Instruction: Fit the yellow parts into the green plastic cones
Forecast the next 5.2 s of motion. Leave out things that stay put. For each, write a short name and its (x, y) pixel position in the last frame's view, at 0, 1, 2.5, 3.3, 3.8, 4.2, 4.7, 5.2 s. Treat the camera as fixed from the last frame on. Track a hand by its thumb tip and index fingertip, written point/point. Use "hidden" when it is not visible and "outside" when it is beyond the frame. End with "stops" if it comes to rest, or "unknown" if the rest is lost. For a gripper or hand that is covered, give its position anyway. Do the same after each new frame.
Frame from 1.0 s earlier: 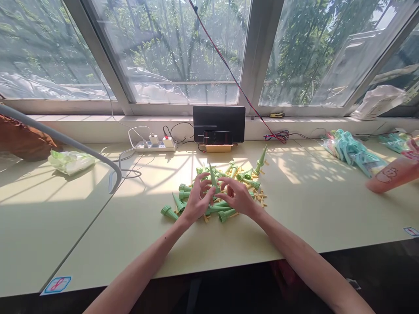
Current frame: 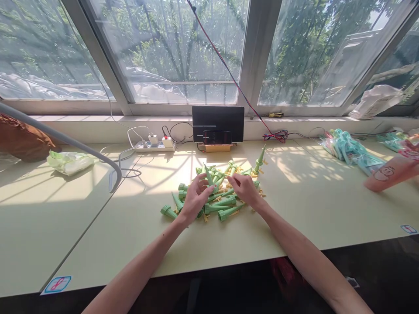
green plastic cone: (209, 179) (218, 187) (209, 180) (205, 178) (206, 178) stops
small yellow plastic part: (228, 178) (224, 188) (225, 179) (218, 190) (218, 191) (218, 191) (219, 188) (220, 185)
left hand: (215, 185)/(211, 176) (220, 196)/(220, 190) (214, 184)/(213, 177) (209, 184)/(209, 173) (209, 184)/(209, 172) (209, 184)/(210, 174) (210, 185)/(211, 174) (211, 187)/(213, 178)
right hand: (229, 177)/(237, 188) (223, 189)/(220, 190) (227, 181)/(226, 183) (220, 193)/(221, 195) (219, 193)/(220, 196) (219, 193)/(220, 195) (221, 190)/(219, 192) (223, 188)/(222, 192)

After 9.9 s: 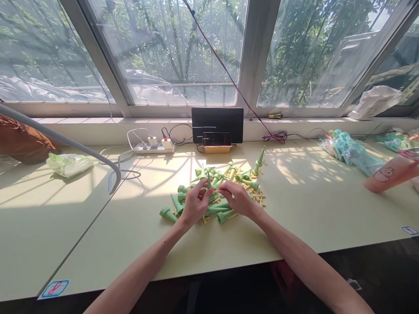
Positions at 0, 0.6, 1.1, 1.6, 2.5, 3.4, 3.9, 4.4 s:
left hand: (214, 189)/(214, 183) (214, 189)/(215, 183) (214, 190)/(215, 184) (214, 190)/(214, 185) (213, 189)/(214, 183) (213, 188)/(214, 182) (216, 191)/(216, 181) (217, 192)/(217, 192)

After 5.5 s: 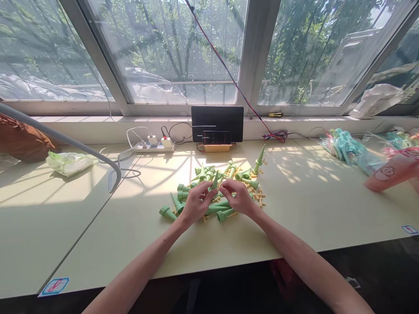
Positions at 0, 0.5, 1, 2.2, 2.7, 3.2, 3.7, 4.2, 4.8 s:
right hand: (220, 189)/(221, 193) (221, 185)/(223, 193) (220, 186)/(222, 195) (221, 187)/(226, 196) (221, 186)/(224, 196) (220, 189)/(227, 198) stops

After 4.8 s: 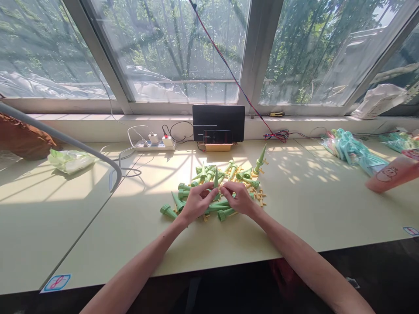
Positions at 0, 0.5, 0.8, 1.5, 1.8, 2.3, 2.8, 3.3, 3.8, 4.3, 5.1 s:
left hand: (220, 190)/(219, 192) (218, 192)/(223, 185) (219, 192)/(223, 185) (219, 190)/(219, 191) (218, 191)/(222, 185) (218, 190)/(222, 185) (217, 189)/(219, 183) (220, 192)/(218, 182) (219, 192)/(219, 184) (219, 192)/(218, 187) (218, 192)/(221, 185)
right hand: (222, 189)/(229, 197) (222, 186)/(226, 195) (223, 185)/(227, 196) (221, 188)/(228, 197) (222, 185)/(226, 195) stops

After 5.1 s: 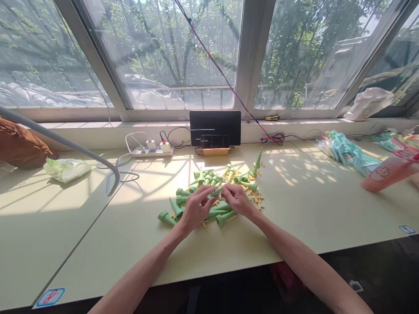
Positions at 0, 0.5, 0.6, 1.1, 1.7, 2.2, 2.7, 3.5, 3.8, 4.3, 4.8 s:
left hand: (217, 197)/(220, 189) (217, 197)/(219, 192) (217, 197)/(219, 194) (218, 196)/(213, 204) (217, 197)/(211, 203) (217, 198)/(221, 194) (217, 197)/(219, 196) (218, 197)/(208, 205) (217, 197)/(218, 198) (217, 199)/(221, 194) (219, 198)/(212, 203)

